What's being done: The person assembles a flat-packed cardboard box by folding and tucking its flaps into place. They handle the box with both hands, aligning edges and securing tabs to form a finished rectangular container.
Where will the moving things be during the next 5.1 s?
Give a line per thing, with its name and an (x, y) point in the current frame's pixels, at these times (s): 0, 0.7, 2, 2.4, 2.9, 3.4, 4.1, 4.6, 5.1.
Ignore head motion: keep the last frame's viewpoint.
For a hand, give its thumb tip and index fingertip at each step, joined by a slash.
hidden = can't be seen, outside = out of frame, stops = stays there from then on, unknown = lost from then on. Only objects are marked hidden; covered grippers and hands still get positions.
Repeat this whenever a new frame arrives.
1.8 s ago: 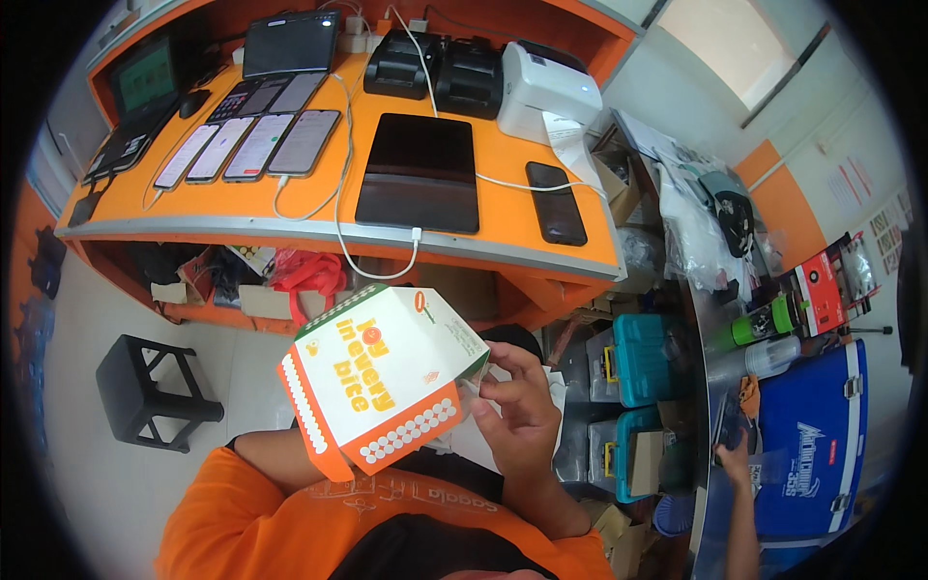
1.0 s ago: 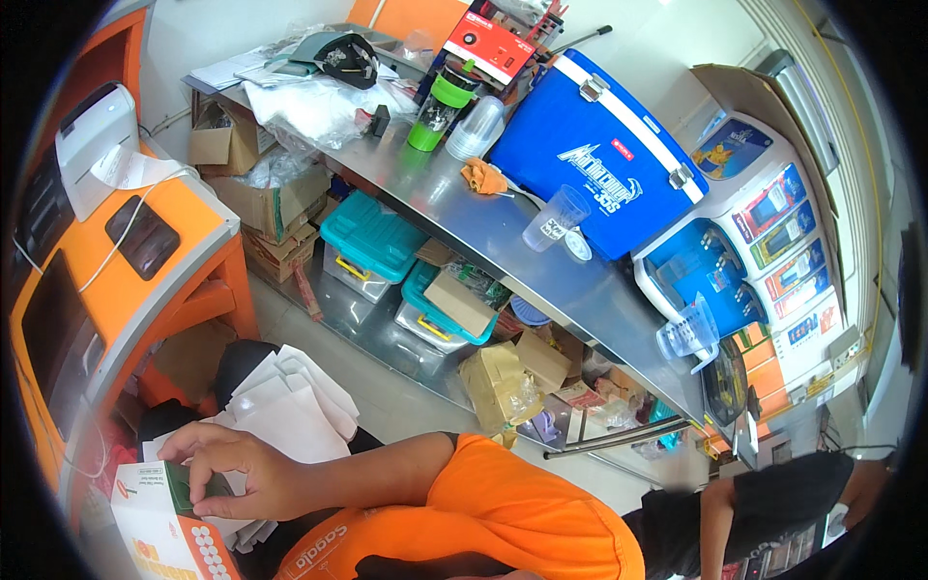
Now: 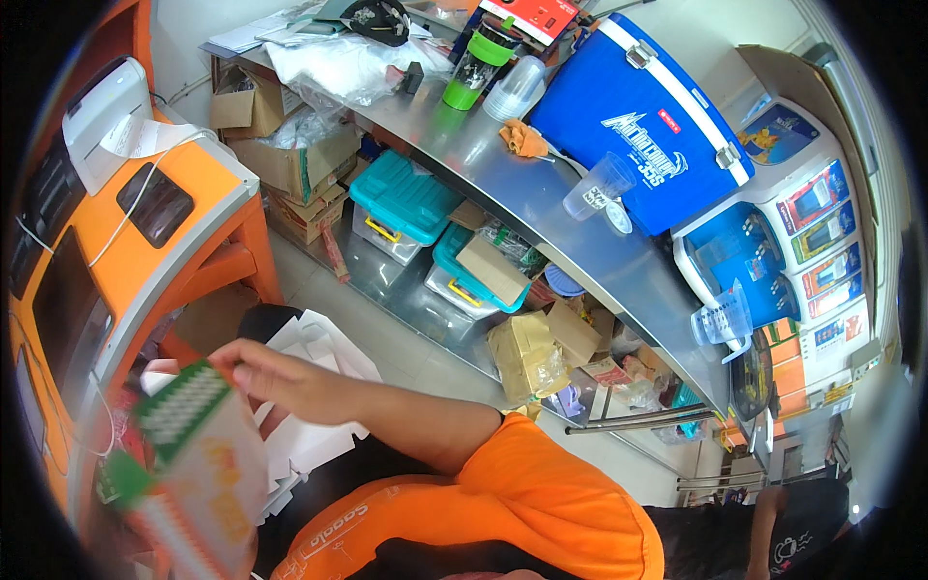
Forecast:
orange, yellow and white printed food box: (196, 467) (217, 437) (218, 415) (220, 412) (195, 431) (196, 445) (183, 444) (166, 428) (183, 425)
left hand: (276, 496)/(274, 482) (212, 512)/(175, 452) (187, 418)/(196, 413) (204, 416)/(200, 409) (228, 432)/(220, 419) (229, 448)/(204, 427) (215, 449)/(201, 447) (202, 450)/(195, 451) (221, 438)/(209, 438)
right hand: (241, 376)/(215, 372) (279, 436)/(221, 365) (275, 352)/(230, 365) (264, 365)/(227, 361) (231, 439)/(196, 411) (225, 453)/(195, 415) (225, 440)/(198, 420) (226, 441)/(207, 433) (235, 432)/(212, 416)

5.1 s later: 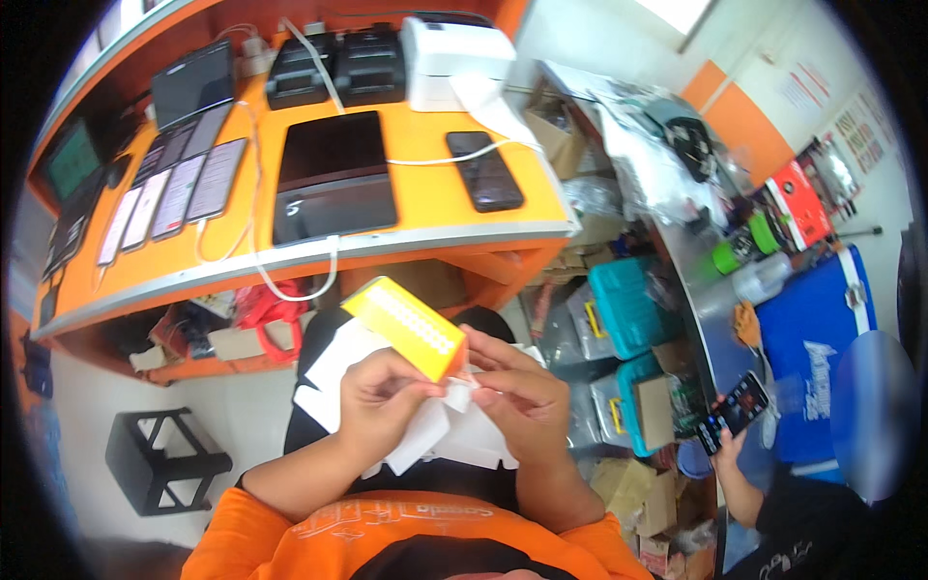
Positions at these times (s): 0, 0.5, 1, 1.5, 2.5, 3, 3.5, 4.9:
orange, yellow and white printed food box: (416, 355) (413, 360) (416, 357) (417, 356) (415, 356) (420, 360) (415, 361) (388, 358)
left hand: (435, 389)/(426, 382) (440, 390)/(433, 369) (437, 389)/(435, 370) (435, 388)/(434, 374) (440, 389)/(434, 379) (436, 383)/(434, 372) (440, 388)/(436, 380) (370, 366)/(380, 356)
right hand: (467, 399)/(462, 374) (463, 397)/(458, 374) (455, 398)/(453, 376) (459, 395)/(457, 374) (459, 385)/(470, 372) (463, 381)/(473, 371) (458, 383)/(469, 373) (420, 413)/(416, 375)

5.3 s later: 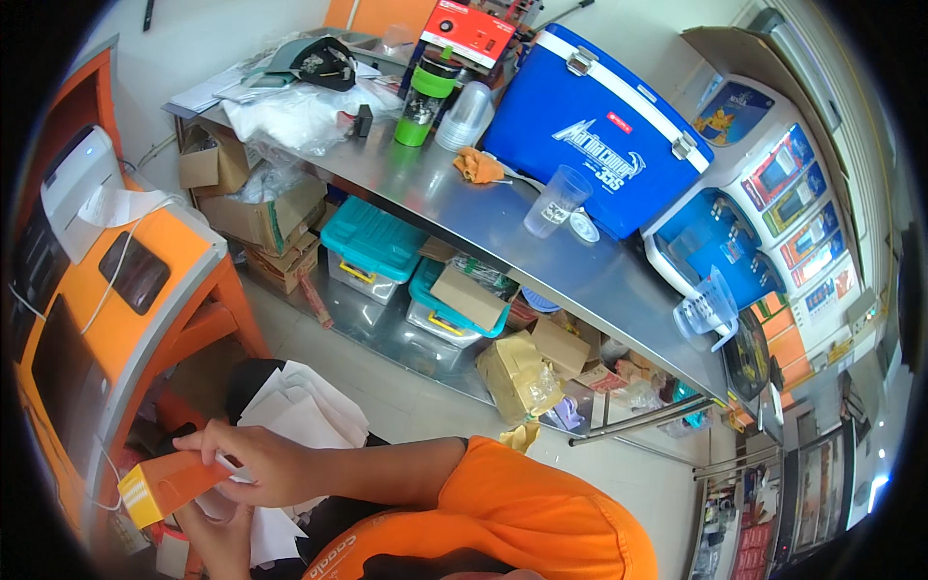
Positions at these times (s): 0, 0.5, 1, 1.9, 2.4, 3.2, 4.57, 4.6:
orange, yellow and white printed food box: (181, 489) (180, 480) (195, 439) (195, 495) (187, 487) (172, 458) (155, 458) (153, 455)
left hand: (235, 494)/(186, 458) (240, 486)/(192, 454) (261, 484)/(243, 472) (236, 470)/(218, 449) (238, 478)/(222, 461) (229, 488)/(212, 474) (212, 487)/(196, 477) (210, 487)/(195, 477)
right hand: (227, 488)/(213, 462) (225, 490)/(235, 465) (245, 427)/(243, 420) (226, 466)/(203, 460) (232, 464)/(216, 452) (239, 455)/(239, 450) (219, 454)/(214, 446) (217, 454)/(212, 446)

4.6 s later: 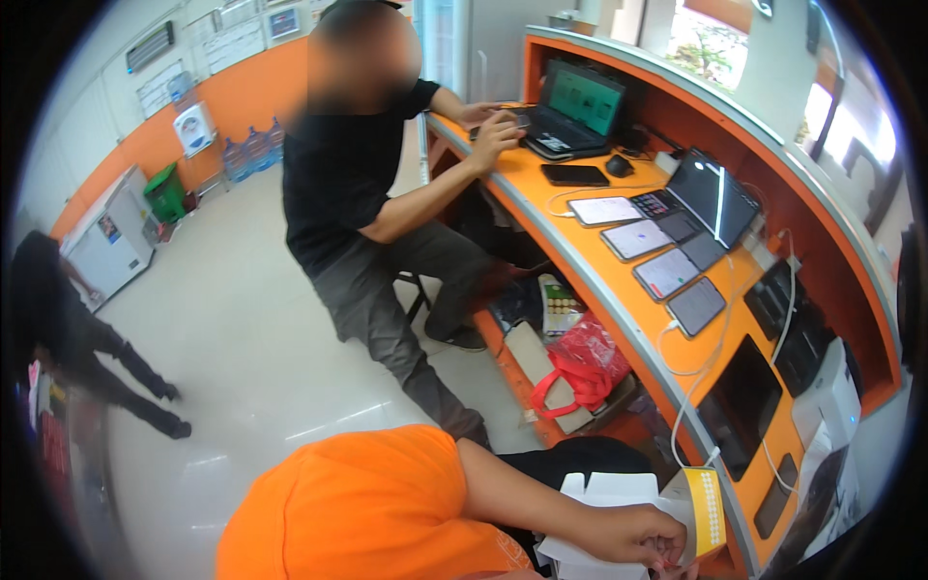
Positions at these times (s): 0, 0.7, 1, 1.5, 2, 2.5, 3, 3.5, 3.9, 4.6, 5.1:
orange, yellow and white printed food box: (690, 518) (658, 431) (670, 446) (650, 453) (657, 458) (657, 461) (659, 461) (660, 465) (661, 464) (626, 493) (628, 492)
left hand: (654, 567)/(667, 558) (656, 518)/(660, 511) (649, 521)/(660, 513) (639, 501)/(655, 491) (642, 508)/(658, 496) (641, 510)/(659, 497) (641, 511)/(659, 497) (639, 513)/(656, 500) (640, 509)/(653, 497) (639, 514)/(658, 494) (637, 522)/(660, 502)
right hand: (663, 574)/(668, 571) (658, 518)/(673, 516) (657, 515)/(671, 514) (663, 514)/(675, 507) (663, 518)/(677, 511) (662, 520)/(676, 515) (665, 521)/(675, 516) (661, 522)/(672, 516) (658, 521)/(668, 515) (654, 535)/(665, 536) (644, 531)/(656, 533)

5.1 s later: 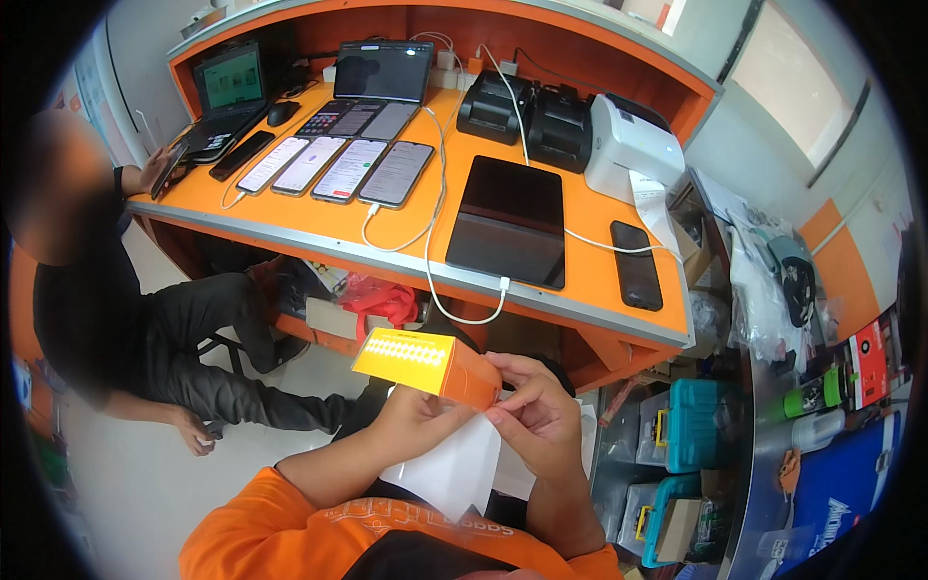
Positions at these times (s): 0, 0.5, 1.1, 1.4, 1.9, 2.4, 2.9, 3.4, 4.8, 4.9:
orange, yellow and white printed food box: (435, 394) (460, 354) (478, 351) (491, 364) (515, 378) (547, 371) (572, 435) (566, 428) (503, 416) (504, 417)
left hand: (477, 410)/(484, 376) (468, 410)/(473, 376) (480, 404)/(486, 368) (487, 403)/(500, 370) (494, 396)/(515, 379) (537, 419)/(552, 379) (517, 466)/(557, 420) (490, 475)/(505, 491) (534, 418)/(524, 409) (534, 417)/(526, 408)
right hand: (487, 416)/(499, 410) (549, 413)/(553, 389) unknown

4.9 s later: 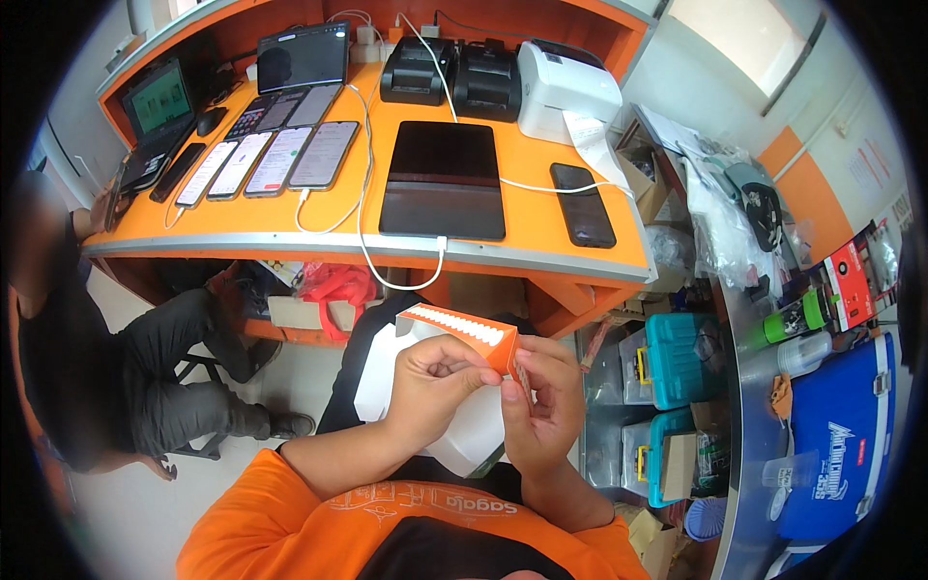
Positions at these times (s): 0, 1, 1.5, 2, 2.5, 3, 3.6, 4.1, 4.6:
orange, yellow and white printed food box: (458, 380) (454, 381) (445, 374) (461, 365) (496, 363) (473, 330) (393, 369) (388, 331) (438, 262)
left hand: (490, 375)/(480, 367) (488, 383)/(489, 362) (483, 381)/(490, 358) (485, 378)/(492, 355) (498, 466)/(508, 460) (519, 440)/(512, 412) (494, 383)/(499, 362) (498, 376)/(498, 348) (501, 357)/(507, 340)
right hand: (498, 383)/(519, 356) (505, 392)/(508, 375) (503, 398)/(516, 385) (488, 400)/(495, 386) (614, 350)/(560, 346) (547, 377)/(549, 369) (505, 385)/(517, 369) (511, 379)/(515, 367) (545, 340)/(526, 348)

